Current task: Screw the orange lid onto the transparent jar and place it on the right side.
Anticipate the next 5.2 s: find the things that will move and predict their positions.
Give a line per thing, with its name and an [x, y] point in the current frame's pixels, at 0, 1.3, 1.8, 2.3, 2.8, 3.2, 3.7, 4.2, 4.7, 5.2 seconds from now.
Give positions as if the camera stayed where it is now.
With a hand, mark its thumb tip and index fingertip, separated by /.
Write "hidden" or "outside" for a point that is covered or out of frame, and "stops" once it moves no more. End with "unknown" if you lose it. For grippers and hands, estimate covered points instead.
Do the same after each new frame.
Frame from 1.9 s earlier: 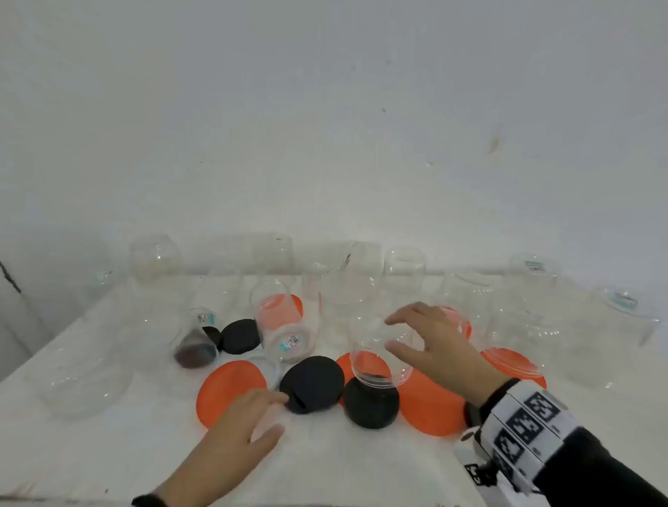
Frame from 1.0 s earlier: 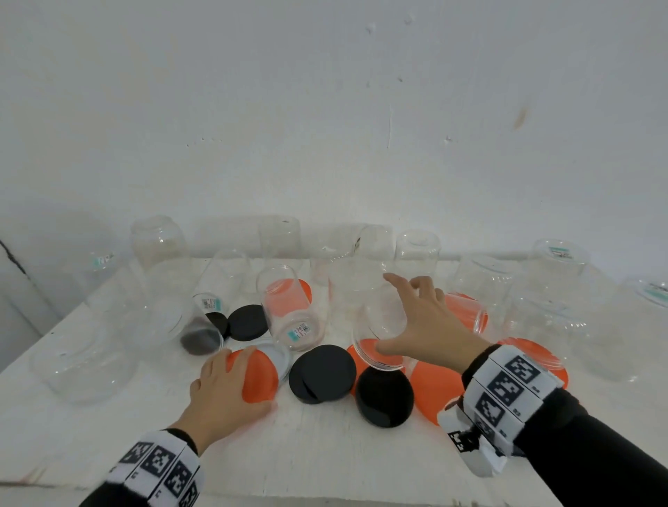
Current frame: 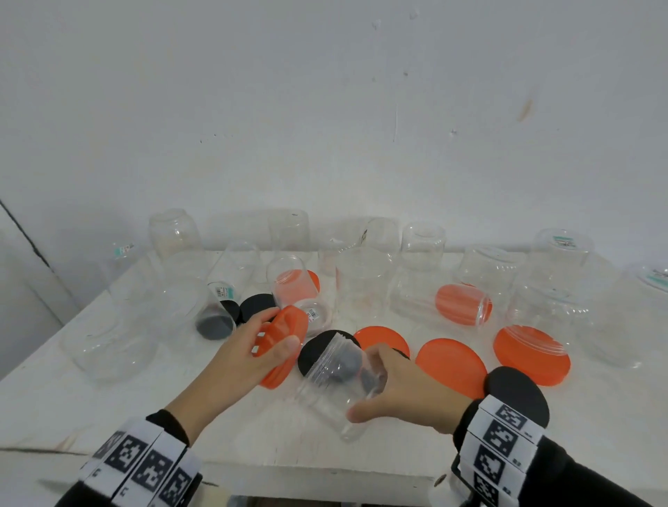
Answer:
orange lid: [281, 346] [346, 356] [358, 361] [344, 365] [341, 369] [342, 370] [345, 370] stops
short wide transparent jar: [340, 385] [346, 391] [354, 399] [338, 393] [337, 397] [339, 398] stops
left hand: [293, 337]/[284, 304] [368, 380]/[341, 314] [382, 396]/[352, 319] [347, 422]/[336, 337] [350, 416]/[333, 345] [352, 419]/[333, 348] [354, 418]/[331, 350] stops
right hand: [346, 415]/[361, 368] [356, 418]/[351, 346] [362, 421]/[354, 351] [357, 392]/[340, 317] [343, 407]/[313, 335] [334, 401]/[311, 328] [321, 397]/[317, 331] [318, 393]/[321, 333] [313, 381]/[323, 333] [317, 395]/[318, 338]

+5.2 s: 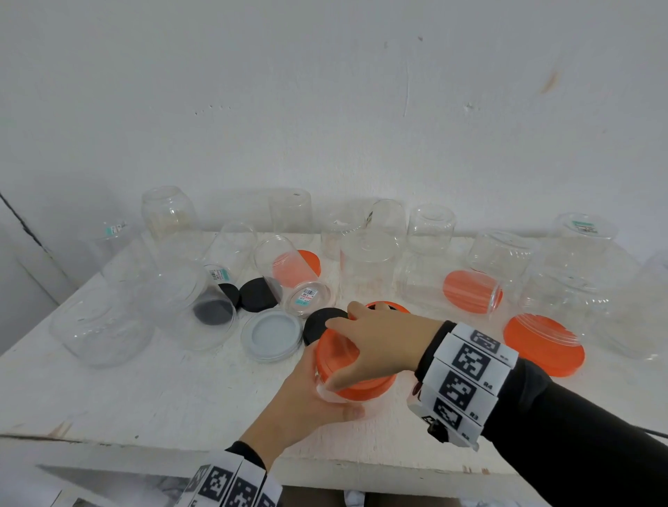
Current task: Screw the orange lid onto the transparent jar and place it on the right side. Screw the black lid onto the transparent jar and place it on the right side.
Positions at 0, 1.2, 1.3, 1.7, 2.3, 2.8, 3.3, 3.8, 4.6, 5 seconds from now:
orange lid: [355, 364] [353, 364] [354, 364] [353, 365] [355, 364] [353, 365] [353, 364] [356, 359] [360, 358] [400, 302]
short wide transparent jar: [349, 391] [348, 391] [349, 391] [348, 392] [349, 391] [349, 391] [348, 390] [352, 386] [356, 382] [396, 336]
tall transparent jar: [450, 285] [450, 285] [450, 285] [450, 285] [450, 285] [450, 285] [450, 285] [450, 285] [450, 285] [474, 274]
left hand: [365, 413]/[341, 341] [365, 413]/[338, 341] [365, 412]/[339, 342] [364, 413]/[337, 342] [365, 415]/[338, 340] [364, 411]/[337, 342] [367, 412]/[339, 343] [365, 417]/[343, 342] [378, 414]/[335, 312] [419, 351]/[378, 256]
right hand: [322, 386]/[323, 326] [351, 396]/[317, 324] [345, 394]/[321, 326] [356, 398]/[315, 329] [340, 397]/[319, 326] [342, 398]/[319, 325] [337, 394]/[322, 321] [339, 343]/[340, 297] [439, 307]/[444, 261] [467, 300]/[484, 254]

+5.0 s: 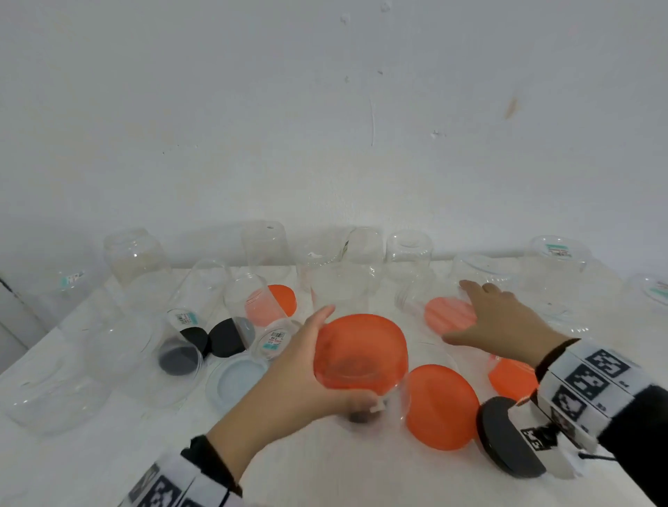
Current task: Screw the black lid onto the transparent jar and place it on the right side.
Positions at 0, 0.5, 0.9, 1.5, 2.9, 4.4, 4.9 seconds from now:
orange lid: [360, 353] [422, 292] [418, 285] [397, 286] stops
short wide transparent jar: [360, 389] [416, 319] [413, 311] [400, 323] [400, 323] [400, 323] hidden
tall transparent jar: [444, 312] [540, 336] [548, 358] [532, 368] [345, 384] [345, 409] [331, 413]
black lid: [331, 376] [331, 376] [331, 376] [331, 376] [284, 327] [342, 359] [322, 366]
left hand: [378, 412]/[338, 299] [438, 324]/[394, 261] [437, 311]/[386, 261] [431, 355]/[413, 294] [295, 310]/[292, 286] [373, 379]/[343, 292] [361, 417]/[338, 331]
right hand: [442, 337]/[458, 284] [512, 343]/[538, 315] [516, 372]/[536, 340] [494, 387]/[514, 347] [339, 439]/[359, 358] [344, 417]/[353, 330] [329, 388]/[323, 294]

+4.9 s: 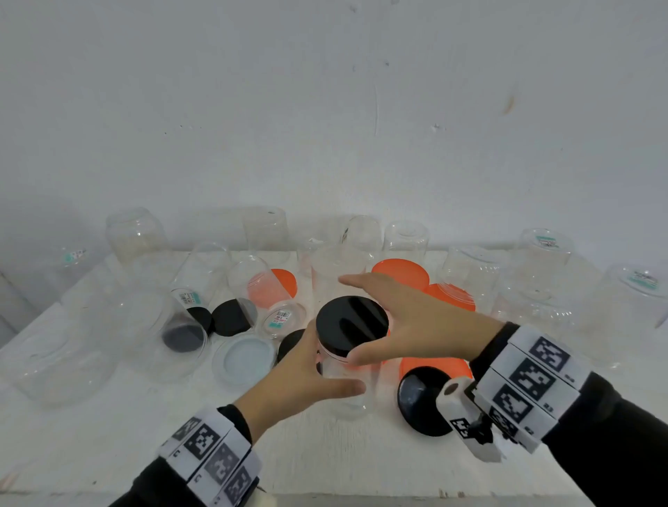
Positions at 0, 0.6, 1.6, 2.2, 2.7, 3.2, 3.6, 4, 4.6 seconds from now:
left hand: [368, 385]/[346, 309] [367, 381]/[350, 315] stops
right hand: [342, 356]/[333, 273] [352, 359]/[312, 306] [368, 355]/[308, 321] [353, 361]/[308, 313] [352, 363]/[309, 313] [351, 364]/[308, 311] [332, 362]/[320, 304] [319, 356]/[331, 306] [334, 363]/[317, 305]

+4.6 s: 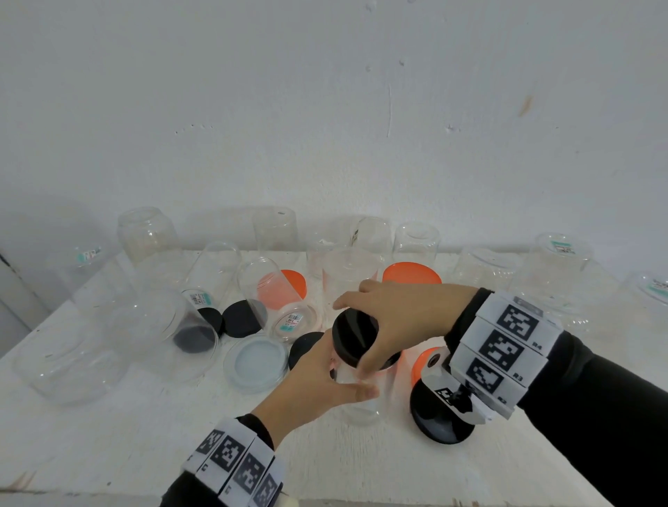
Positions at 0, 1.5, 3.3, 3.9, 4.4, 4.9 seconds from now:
tall transparent jar: [364, 382] [364, 383] [643, 202] [608, 269] stops
black lid: [365, 339] [364, 341] outside [637, 240] [631, 234] [631, 234]
left hand: [379, 388]/[362, 324] [380, 389]/[363, 327] [434, 417]/[445, 406] unknown
right hand: [350, 371]/[331, 310] [349, 371]/[328, 311] [653, 209]/outside [633, 261]/[630, 237] [634, 253]/[636, 241] [658, 326]/[635, 276]

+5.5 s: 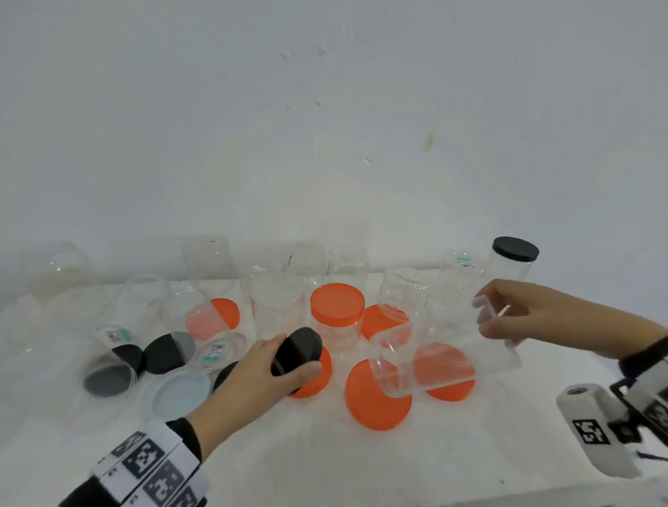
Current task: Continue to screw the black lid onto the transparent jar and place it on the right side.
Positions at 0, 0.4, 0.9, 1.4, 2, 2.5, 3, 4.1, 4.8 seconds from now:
tall transparent jar: [444, 353] [344, 360] [304, 351] [295, 372] [295, 387] [295, 400] [295, 402] stops
black lid: [296, 354] [246, 330] [233, 320] [245, 321] [271, 336] [297, 350] [297, 352] [284, 358] [285, 357]
left hand: [327, 365]/[302, 358] [262, 326]/[254, 334] [243, 311]/[245, 323] [263, 323]/[261, 317] [297, 351]/[278, 318] [317, 374]/[296, 309] [318, 379]/[296, 310] [300, 408]/[283, 343] [302, 407]/[284, 346]
right hand: [477, 334]/[474, 314] [379, 381]/[368, 356] [313, 403]/[311, 378] [294, 434]/[298, 366] [285, 420]/[287, 341] [283, 416]/[288, 339] [282, 414]/[290, 336] [283, 386]/[246, 334] [285, 390]/[249, 334]

